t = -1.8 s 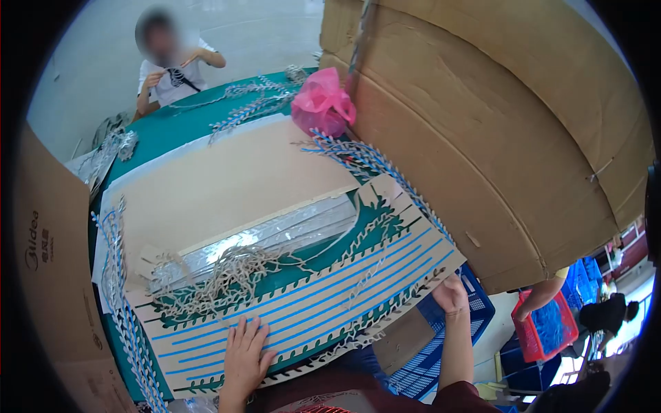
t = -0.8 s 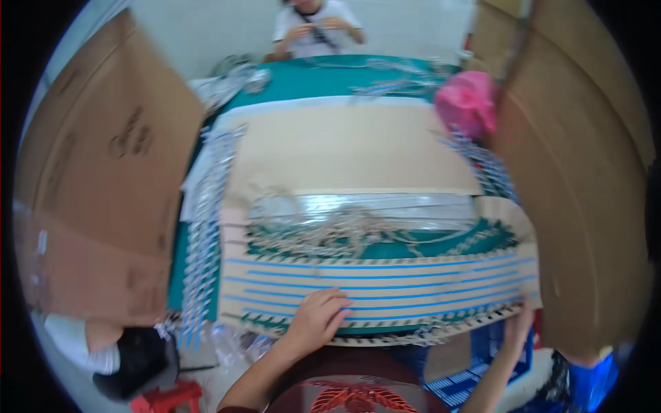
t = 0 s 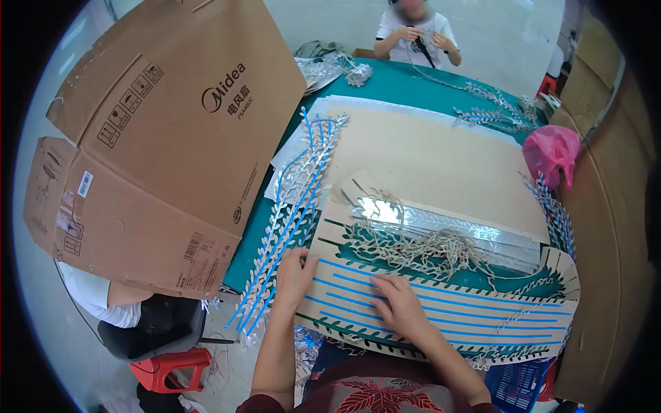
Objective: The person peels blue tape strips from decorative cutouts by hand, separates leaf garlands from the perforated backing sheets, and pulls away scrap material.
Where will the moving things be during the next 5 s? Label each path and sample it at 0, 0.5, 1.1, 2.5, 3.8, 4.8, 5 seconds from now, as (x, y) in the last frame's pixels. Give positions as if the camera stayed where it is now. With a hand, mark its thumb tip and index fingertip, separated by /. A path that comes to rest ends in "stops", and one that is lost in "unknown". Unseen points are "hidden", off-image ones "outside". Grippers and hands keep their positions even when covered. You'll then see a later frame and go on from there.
perforated backing sheet with blue tape stripes: (439, 310) (442, 310) (442, 320) (471, 314) (467, 320) (479, 331) (495, 334)
silver leaf garland with blue tape: hidden hidden (357, 279) hidden (499, 336) (533, 319) (532, 322)
left hand: (315, 259)/(306, 254) (315, 262)/(315, 271) (345, 281)/(347, 286) (317, 267)/(312, 276) (456, 313)/(458, 302) (440, 278)/(444, 263) (486, 312)/(502, 287)
right hand: (376, 302)/(376, 279) (333, 282)/(338, 269) (352, 287)/(355, 281) (332, 281)/(343, 281) (540, 343)/(538, 353) (558, 330)/(559, 331) (555, 332)/(556, 333)

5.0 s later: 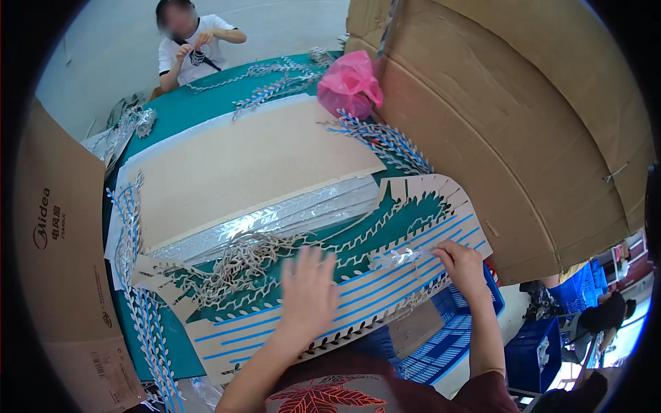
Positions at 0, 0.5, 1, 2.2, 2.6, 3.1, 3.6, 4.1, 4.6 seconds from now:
perforated backing sheet with blue tape stripes: (351, 299) (339, 278) (329, 279) (346, 277) (362, 279) (346, 294) (349, 285) (345, 285) (352, 286)
silver leaf garland with blue tape: (401, 257) (448, 254) (407, 263) (512, 262) (486, 295) (425, 268) (425, 263) (427, 260) (428, 247)
left hand: (327, 284)/(323, 254) (329, 268)/(318, 264) (377, 262)/(374, 247) (419, 243)/(415, 237) (409, 246)/(406, 232) (390, 250)/(380, 246) (409, 278)/(400, 285) (406, 282)/(401, 292) (416, 263)/(405, 256)
right hand: (437, 251)/(441, 250) (503, 254)/(503, 254) (431, 266)/(435, 262) (539, 266)/(541, 268) (497, 304)/(499, 303) (392, 316)/(401, 294) (426, 291)/(428, 285) (461, 223)/(463, 226) (452, 232)/(454, 236)

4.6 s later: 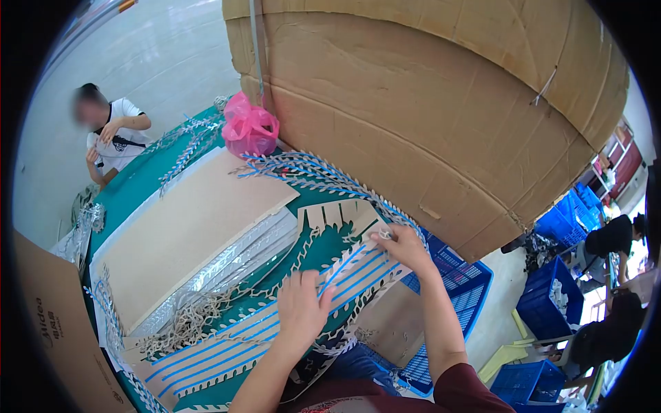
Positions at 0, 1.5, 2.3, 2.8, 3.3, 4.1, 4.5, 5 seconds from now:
perforated backing sheet with blue tape stripes: (271, 325) (275, 320) (252, 321) (275, 317) (256, 331) (256, 331) (256, 331) (233, 335)
silver leaf garland with blue tape: (348, 263) (241, 310) (207, 357) (196, 399) (183, 387) (215, 367) stops
left hand: (334, 286)/(322, 282) (143, 301)/(149, 300) (142, 354)/(150, 352) outside outside/(124, 412) (170, 392)/(169, 388) (167, 391)/(168, 388) (211, 377)/(195, 361)
right hand: (373, 238)/(382, 239) (376, 236)/(382, 237) (262, 340)/(256, 333) (322, 282)/(325, 280) (226, 351)/(215, 343) (317, 287)/(317, 286) (335, 278)/(336, 276) (299, 299)/(287, 280)

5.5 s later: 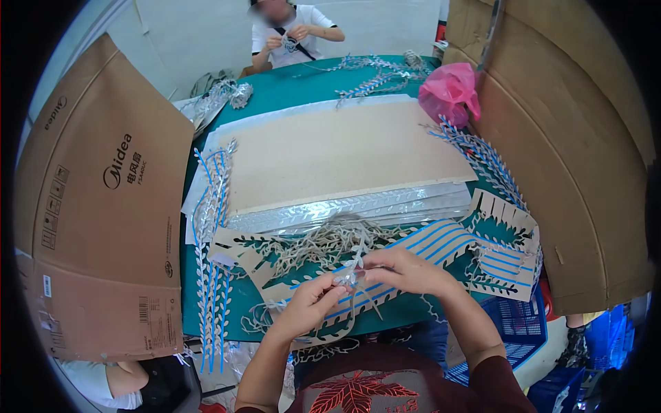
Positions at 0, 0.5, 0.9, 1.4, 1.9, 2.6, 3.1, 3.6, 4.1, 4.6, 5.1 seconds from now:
perforated backing sheet with blue tape stripes: (398, 260) (378, 274) (369, 286) (369, 286) (369, 286) (369, 286) (392, 271) (392, 277) stops
silver leaf garland with blue tape: (351, 274) (300, 277) (307, 220) (354, 237) (362, 247) (388, 255) (426, 187) (398, 215) (406, 249) (571, 233) (551, 196)
left hand: (344, 290)/(349, 290) (281, 296)/(289, 295) (285, 218)/(304, 200) (312, 308)/(315, 297) (296, 311)/(300, 321) (307, 356)/(310, 366) (334, 352)/(336, 337) (383, 262)/(389, 261) (401, 275)/(409, 248) (510, 205)/(503, 200) (419, 179)/(428, 169)
right hand: (368, 275)/(364, 269) (420, 240)/(418, 225) (296, 301)/(289, 284) (417, 151)/(398, 147) (447, 147)/(426, 149) (405, 211)/(398, 216) (441, 161)/(432, 162) (397, 216)/(386, 211) (400, 279)/(396, 268) unknown

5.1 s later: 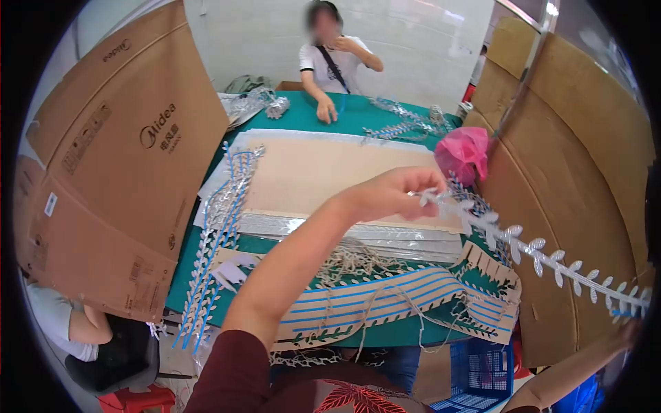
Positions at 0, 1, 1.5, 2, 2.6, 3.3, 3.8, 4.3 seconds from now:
perforated backing sheet with blue tape stripes: (387, 299) (387, 299) (387, 299) (387, 299) (387, 299) (387, 299) (375, 310) (371, 315)
silver leaf garland with blue tape: (532, 251) (206, 240) (204, 252) (206, 251) (205, 249) (217, 231) stops
silver leaf garland with blue tape: hidden hidden hidden hidden hidden hidden (293, 294) (388, 281)
left hand: (426, 212)/(435, 205) (181, 315)/(170, 314) (183, 317)/(176, 316) (178, 317)/(175, 316) (176, 318)/(175, 315) (189, 314)/(180, 306) (280, 296)/(280, 291) (270, 293)/(264, 286)

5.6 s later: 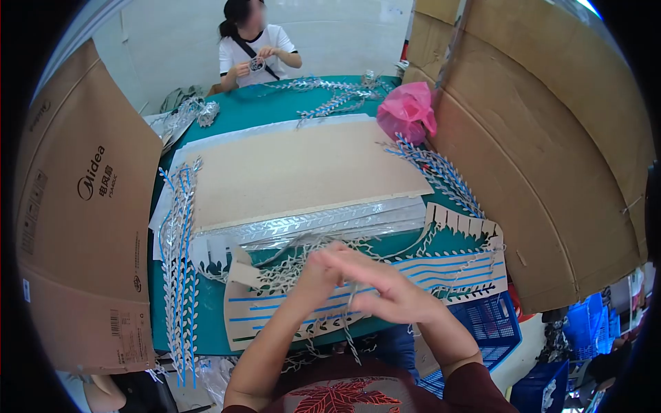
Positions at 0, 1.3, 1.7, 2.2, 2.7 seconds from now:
perforated backing sheet with blue tape stripes: (382, 291) (380, 293) (384, 292) (383, 295) (376, 310)
silver leaf garland with blue tape: (346, 284) (432, 258) (533, 257) (392, 320) (454, 301)
left hand: (348, 260)/(354, 254) (367, 285)/(361, 281) (362, 279)/(360, 267) (427, 287)/(428, 278) (450, 284)/(439, 278)
right hand: (371, 283)/(348, 249) (447, 234)/(435, 239) (596, 256)/(587, 252) (426, 314)/(429, 265) (502, 256)/(492, 260)

